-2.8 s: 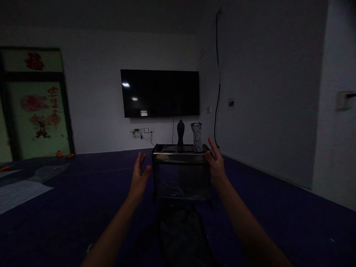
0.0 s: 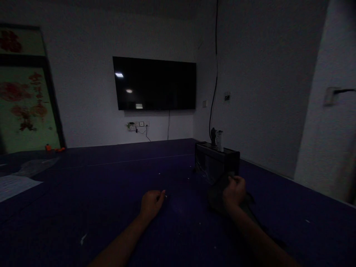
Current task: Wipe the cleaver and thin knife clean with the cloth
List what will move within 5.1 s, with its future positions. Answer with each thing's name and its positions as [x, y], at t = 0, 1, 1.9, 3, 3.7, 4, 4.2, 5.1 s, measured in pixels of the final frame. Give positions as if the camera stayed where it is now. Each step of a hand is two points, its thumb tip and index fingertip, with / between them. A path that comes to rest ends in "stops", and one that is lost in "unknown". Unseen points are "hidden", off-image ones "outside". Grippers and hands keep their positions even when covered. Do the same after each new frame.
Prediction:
yellow and grey cloth: [225, 199] [232, 202] stops
left hand: [165, 192]/[161, 205] [168, 202]/[167, 207] [167, 200]/[166, 206] [167, 201]/[165, 206] [168, 201]/[165, 206] [166, 202]/[165, 206] [167, 200]/[165, 205] [168, 194]/[165, 206]
right hand: [231, 176]/[232, 177] [166, 200]/[166, 207] [166, 201]/[164, 205] [166, 202]/[163, 206] [166, 202]/[163, 206] [166, 202]/[163, 205] [165, 202]/[163, 207] [218, 147]/[242, 145]

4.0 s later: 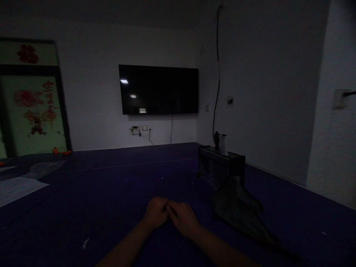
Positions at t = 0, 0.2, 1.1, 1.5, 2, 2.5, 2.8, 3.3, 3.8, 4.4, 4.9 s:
black knife holder: [221, 168] [221, 168] [221, 168] [221, 168] [219, 168] [220, 168] [214, 157] [184, 165] [164, 173] [124, 167] [115, 174]
yellow and grey cloth: [239, 208] [239, 208] [239, 208] [239, 208] [239, 208] [239, 208] [239, 208] [239, 208] [239, 208] [239, 208] [213, 211]
cleaver with silver handle: [224, 147] [224, 147] [224, 147] [224, 147] [225, 147] [223, 145] [219, 140] [201, 140] [186, 142] [136, 134] [126, 143]
left hand: [169, 208]/[168, 212] [170, 205]/[168, 212] [171, 199]/[168, 212] [171, 200]/[168, 213] [171, 200]/[168, 213] [171, 200]/[168, 213] [168, 194]/[167, 201] [154, 172]/[143, 157] [145, 170]/[138, 155] [122, 167]/[99, 164] [114, 174]/[91, 172]
right hand: [169, 208]/[166, 211] [168, 208]/[166, 214] [222, 151]/[247, 149] [226, 150]/[247, 147] [220, 153]/[248, 153] [221, 153]/[244, 150] [221, 150]/[242, 143] [204, 150]/[208, 138] [187, 158]/[188, 144] [187, 159]/[187, 163] [168, 211]/[175, 200]

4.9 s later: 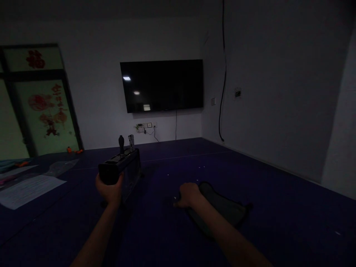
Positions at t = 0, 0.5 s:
yellow and grey cloth: [219, 209] [171, 195]
right hand: [175, 207]/[181, 197] [174, 174]/[174, 180]

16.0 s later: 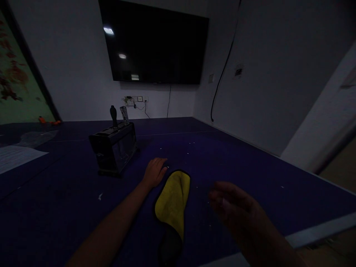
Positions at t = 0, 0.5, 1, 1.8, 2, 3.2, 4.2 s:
right hand: [216, 200]/[214, 187] [226, 220]/[220, 192] [231, 237]/[222, 191] [225, 228]/[224, 192] [225, 229]/[221, 192] [180, 171]/[174, 169] [180, 169]/[182, 181]

